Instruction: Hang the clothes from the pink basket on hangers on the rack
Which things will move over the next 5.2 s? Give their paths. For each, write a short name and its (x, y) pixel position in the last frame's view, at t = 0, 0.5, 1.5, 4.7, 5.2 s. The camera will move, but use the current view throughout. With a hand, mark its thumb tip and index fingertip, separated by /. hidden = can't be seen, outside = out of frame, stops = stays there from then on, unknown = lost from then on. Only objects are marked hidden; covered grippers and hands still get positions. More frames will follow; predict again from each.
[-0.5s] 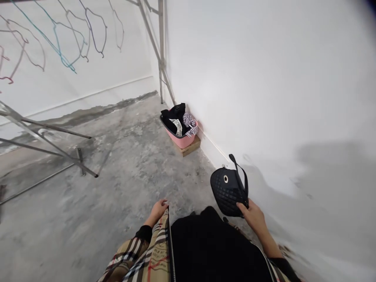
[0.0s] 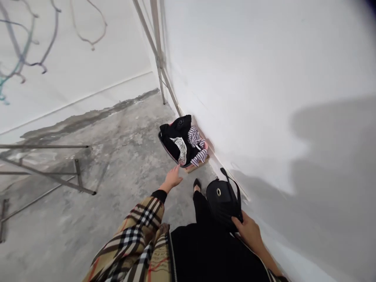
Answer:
black quilted handbag: (223, 202) (213, 174) (202, 134) (192, 150) (195, 153)
purple and white striped garment: (197, 146) (197, 148) (189, 149) hidden hidden
left hand: (181, 177)/(180, 164) (199, 151)/(202, 150) (179, 154)/(183, 154) unknown
right hand: (236, 216)/(235, 210) (219, 182)/(221, 184) (206, 144)/(207, 144) (197, 152)/(198, 148) (198, 151)/(201, 150)

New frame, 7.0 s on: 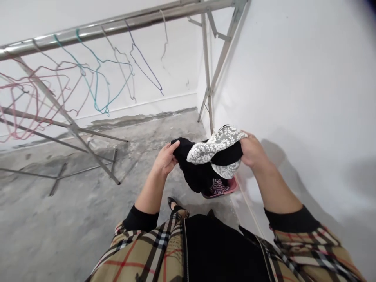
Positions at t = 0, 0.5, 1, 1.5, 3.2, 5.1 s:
black top with white lace collar: (207, 161) (175, 158) (147, 159) (132, 157) outside hidden
bunch of colored hangers: (76, 82) (76, 82) (76, 82) (76, 82) (76, 82) (142, 85)
left hand: (181, 142)/(178, 146) (148, 150)/(150, 148) (139, 156)/(133, 138) (126, 160)/(121, 154) outside unknown
right hand: (228, 138)/(227, 135) (171, 113)/(166, 100) (127, 122)/(123, 107) (106, 128)/(106, 114) (11, 136)/(9, 136) (105, 39)/(107, 38)

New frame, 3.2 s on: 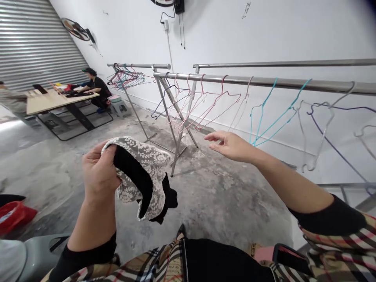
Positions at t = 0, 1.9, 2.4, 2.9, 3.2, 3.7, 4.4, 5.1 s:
black top with white lace collar: (143, 179) hidden (196, 163) (164, 164) (144, 161) (132, 162) (156, 156) (186, 165)
purple hanger: (169, 97) (169, 97) (169, 97) (169, 97) (169, 97) (169, 99) (196, 161) (209, 176)
bunch of colored hangers: (229, 114) (325, 143) outside hidden hidden hidden hidden hidden
right hand: (210, 145)/(204, 141) (344, 87)/(342, 85) outside (252, 101)/(259, 86) (167, 113)/(171, 108) (161, 89)/(163, 87) (200, 153)/(199, 154) (204, 166)/(203, 174)

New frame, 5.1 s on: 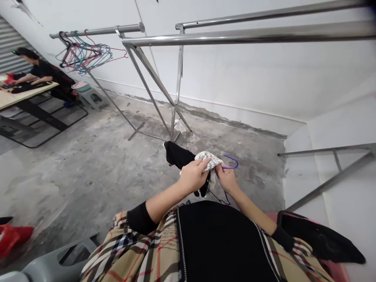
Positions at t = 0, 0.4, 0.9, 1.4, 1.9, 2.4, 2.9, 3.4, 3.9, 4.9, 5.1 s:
black top with white lace collar: (193, 164) (208, 174) (196, 163) (196, 167) (194, 164) (194, 164) (194, 165) (194, 166) (197, 164) (217, 166) (218, 170)
purple hanger: (222, 172) (240, 169) (236, 147) (203, 141) (187, 143) (181, 147) (181, 145) (180, 147) (190, 139) (226, 143) (230, 147)
left hand: (207, 170)/(210, 159) (205, 158)/(205, 154) (193, 145)/(195, 139) (165, 144)/(167, 140) (151, 145)/(151, 142) (150, 147)/(149, 147) (147, 150)/(147, 150) (147, 151)/(148, 151) (156, 151)/(157, 148) (166, 145)/(167, 142) (161, 140)/(162, 140)
right hand: (215, 162)/(214, 172) (235, 160)/(230, 165) (221, 171)/(221, 169) (234, 161)/(233, 159) (238, 158)/(237, 154) (246, 159)/(242, 149) (249, 157)/(245, 151) (250, 159)/(243, 154) (248, 164)/(237, 156) (258, 156)/(256, 158) (261, 162)/(259, 166)

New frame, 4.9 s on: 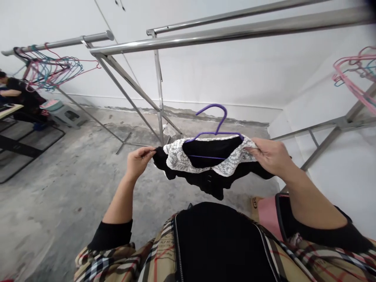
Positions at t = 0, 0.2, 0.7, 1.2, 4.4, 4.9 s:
black top with white lace collar: (210, 164) (214, 167) (206, 167) (190, 149) (153, 125) (153, 125)
purple hanger: (215, 139) (219, 144) (201, 144) (166, 114) hidden hidden
left hand: (156, 152)/(156, 150) (150, 148)/(151, 148) (176, 144)/(177, 141) (199, 160)/(185, 140) (265, 199)/(259, 195) (290, 191)/(285, 188)
right hand: (246, 146)/(245, 149) (250, 152)/(250, 157) (233, 156)/(232, 160) (186, 143)/(185, 140) unknown

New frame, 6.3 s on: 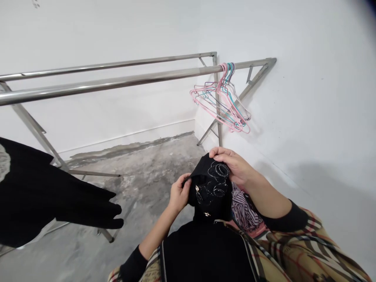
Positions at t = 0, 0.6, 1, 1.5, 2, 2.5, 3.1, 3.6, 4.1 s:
black garment with rhinestone pattern: (211, 186) (173, 207) (160, 220) (153, 199) (158, 198) (169, 218) (161, 198) (162, 202) (173, 196)
light pink hanger: (220, 108) (217, 103) (216, 101) (205, 192) (197, 200) (192, 192) (188, 176) (194, 186) (170, 190)
left hand: (190, 180)/(192, 179) (168, 194)/(165, 207) (159, 188)/(162, 190) (141, 176)/(144, 170) (157, 180)/(159, 164) (174, 193)/(176, 187) (162, 178)/(166, 172) (163, 187)/(169, 180) (142, 190)/(149, 184)
right hand: (212, 159)/(210, 157) (237, 115)/(233, 115) (226, 109)/(224, 111) (225, 184)/(224, 184) (206, 192)/(203, 198) (196, 179)/(190, 186) (198, 197)/(196, 196) (189, 184)/(186, 176) (214, 178)/(211, 171)

